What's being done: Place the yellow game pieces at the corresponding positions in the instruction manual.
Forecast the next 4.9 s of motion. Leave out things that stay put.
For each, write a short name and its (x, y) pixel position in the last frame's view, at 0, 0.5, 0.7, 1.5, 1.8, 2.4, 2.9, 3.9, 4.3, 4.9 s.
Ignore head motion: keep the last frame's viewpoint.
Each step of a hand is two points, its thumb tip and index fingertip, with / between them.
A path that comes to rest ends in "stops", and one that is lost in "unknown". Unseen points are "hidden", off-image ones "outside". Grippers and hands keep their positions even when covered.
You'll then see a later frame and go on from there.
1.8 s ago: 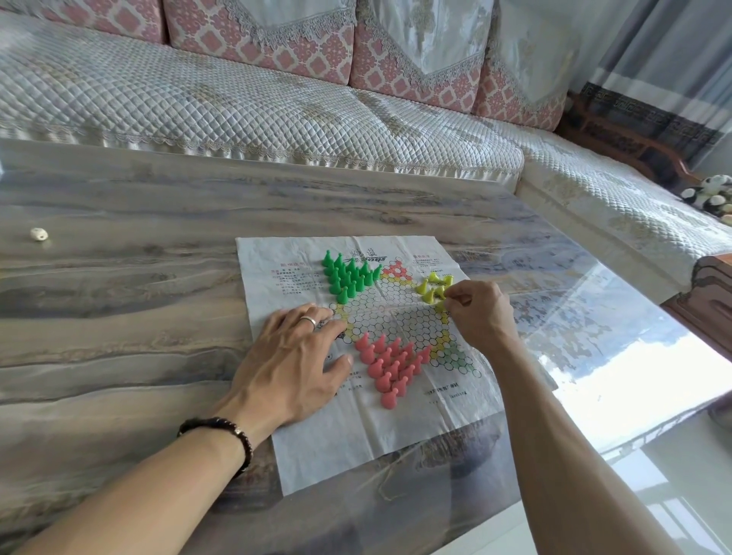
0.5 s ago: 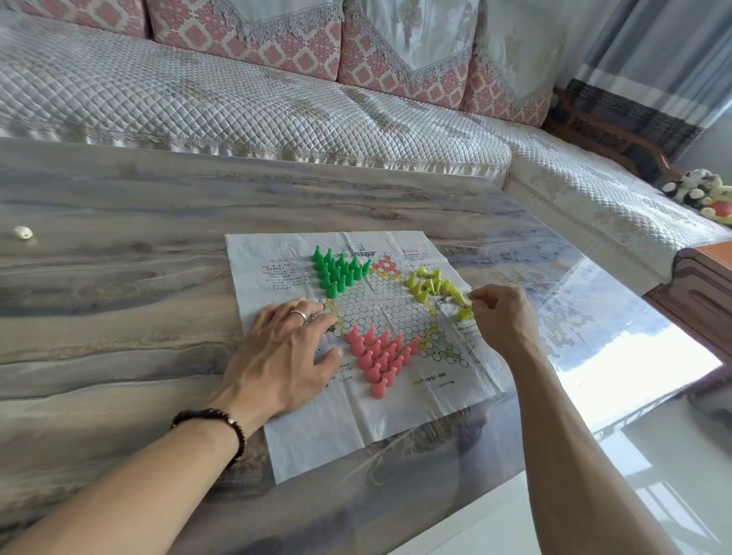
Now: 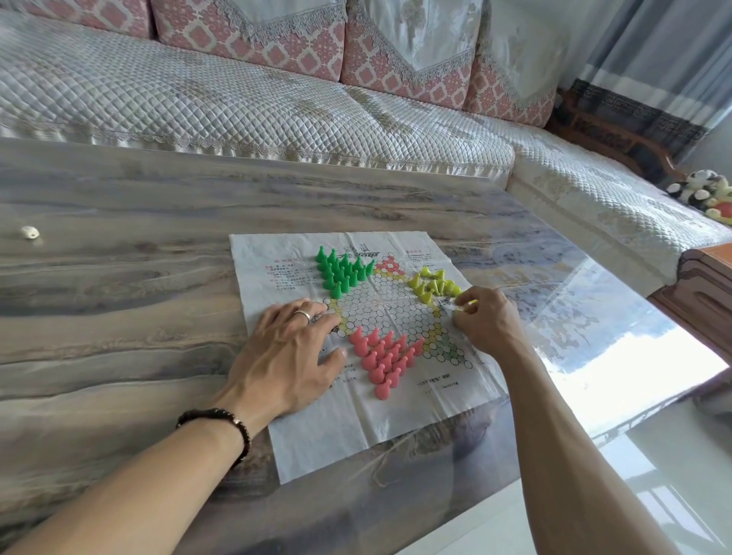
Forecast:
yellow cone game piece: (468, 309) (448, 303) (436, 310) stops
yellow cone game piece: hidden hidden hidden hidden hidden hidden (452, 313) (437, 318) stops
yellow cone game piece: hidden hidden hidden hidden hidden hidden hidden (452, 288) (439, 284) (431, 284)
right hand: (460, 316)/(453, 307) (445, 302)/(444, 296) (436, 305)/(437, 296) (457, 291)/(453, 284) (437, 287)/(430, 273) (456, 292)/(461, 283) (453, 311)/(450, 311) (466, 293)/(456, 292) (443, 283)/(441, 288) (433, 280)/(432, 279)

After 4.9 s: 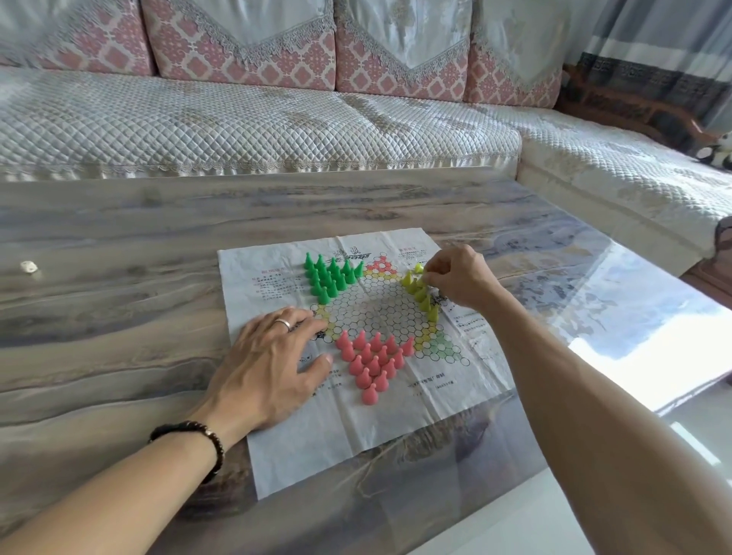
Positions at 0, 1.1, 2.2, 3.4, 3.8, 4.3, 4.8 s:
right hand: (427, 276)/(425, 275) (429, 264)/(419, 254) (442, 274)/(433, 274) (435, 291)/(435, 283) (468, 265)/(458, 262) (445, 277)/(443, 276) (441, 274)/(443, 275)

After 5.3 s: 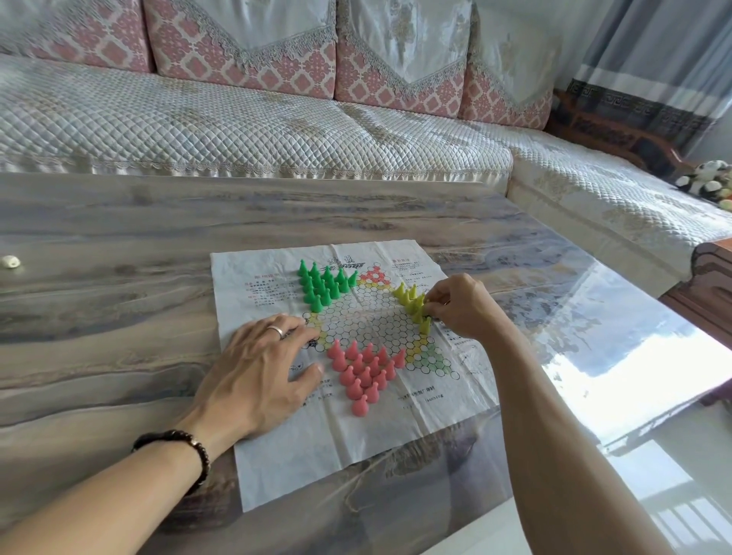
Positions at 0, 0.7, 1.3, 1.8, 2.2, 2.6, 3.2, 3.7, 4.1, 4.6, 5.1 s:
yellow cone game piece: (477, 322) (477, 322) (479, 317) (436, 320) stops
yellow cone game piece: hidden hidden hidden hidden hidden (468, 309) (469, 304) (436, 288) (423, 294) stops
right hand: (428, 307)/(426, 304) (488, 297)/(471, 296) (481, 320)/(480, 319) (439, 318)/(435, 313) (431, 322)/(430, 314) (485, 288)/(470, 281) (478, 307)/(470, 311) (449, 280)/(438, 288) (435, 287)/(424, 290) (462, 274)/(448, 277) (454, 299)/(450, 296)

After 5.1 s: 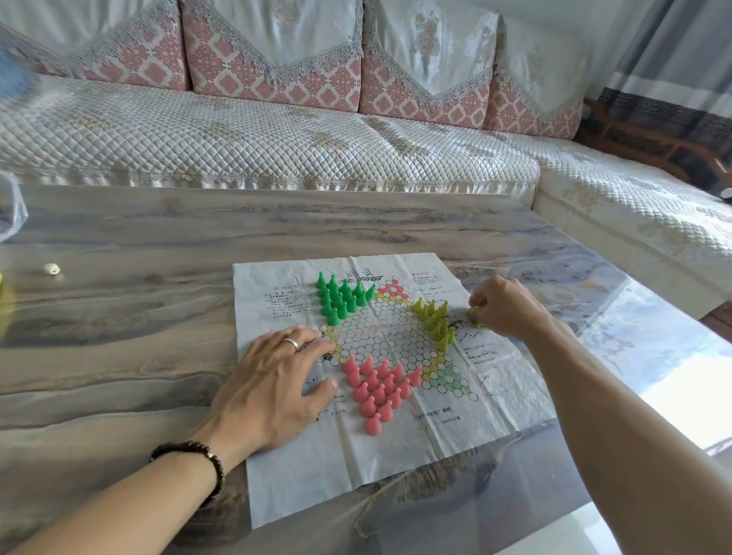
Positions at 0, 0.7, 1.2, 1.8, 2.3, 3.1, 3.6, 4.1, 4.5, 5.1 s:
yellow cone game piece: (472, 314) (458, 315) (449, 319) stops
yellow cone game piece: (487, 329) (487, 329) (486, 330) (486, 332) (467, 322) (457, 329) stops
yellow cone game piece: hidden hidden hidden hidden hidden (483, 315) (483, 316) (480, 309) (471, 298) (455, 311)
right hand: (475, 316)/(470, 312) (463, 314)/(460, 314) (451, 321)/(451, 320) (487, 334)/(480, 333) (467, 317)/(465, 315) (510, 297)/(489, 297) (490, 318)/(478, 317) (487, 314)/(475, 301) (469, 296)/(465, 292) (457, 311)/(454, 304)

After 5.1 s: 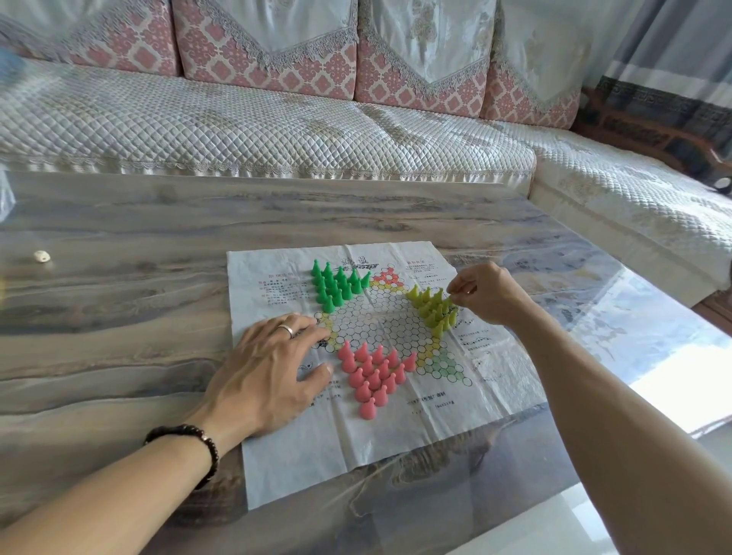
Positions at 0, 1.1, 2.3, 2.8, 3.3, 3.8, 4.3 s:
yellow cone game piece: hidden (494, 306) (458, 311) stops
yellow cone game piece: (485, 296) (485, 296) hidden (483, 299) (469, 296) (465, 304) (465, 304)
left hand: (332, 362)/(331, 325) (333, 363)/(330, 326) (333, 362)/(332, 324) (333, 362)/(333, 325) (333, 362)/(332, 325) (333, 363)/(331, 325) (318, 364)/(333, 320)
right hand: (452, 299)/(450, 292) (497, 290)/(488, 295) (478, 303)/(470, 299) (477, 295)/(478, 297) (477, 296)/(474, 305) (462, 310)/(460, 304) (464, 311)/(459, 307)

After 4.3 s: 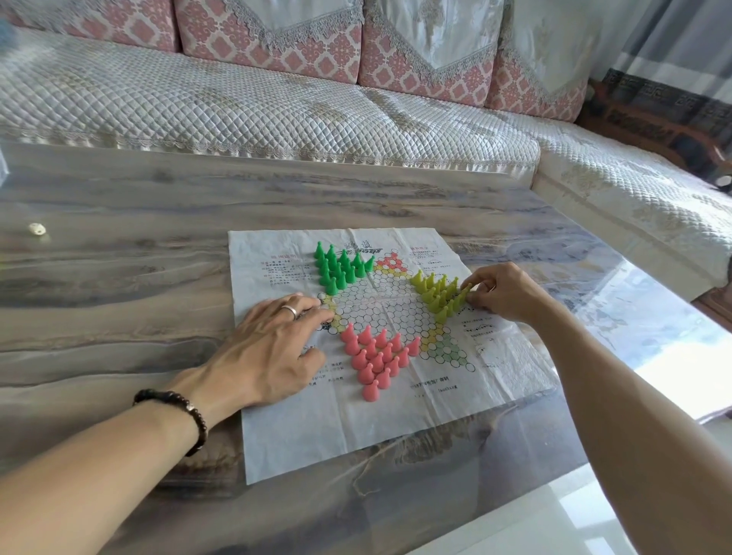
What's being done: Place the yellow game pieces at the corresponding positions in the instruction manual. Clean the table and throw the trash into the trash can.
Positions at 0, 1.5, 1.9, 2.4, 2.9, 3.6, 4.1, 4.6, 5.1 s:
small white die: (37, 229) (37, 229) (42, 248) (49, 275) outside outside hidden hidden hidden
left hand: (321, 345)/(336, 303) (25, 368)/(30, 340) outside outside outside outside outside outside outside
right hand: (467, 299)/(463, 294) (139, 286)/(144, 242) (29, 258)/(13, 226) (58, 273)/(48, 276) outside outside outside outside outside

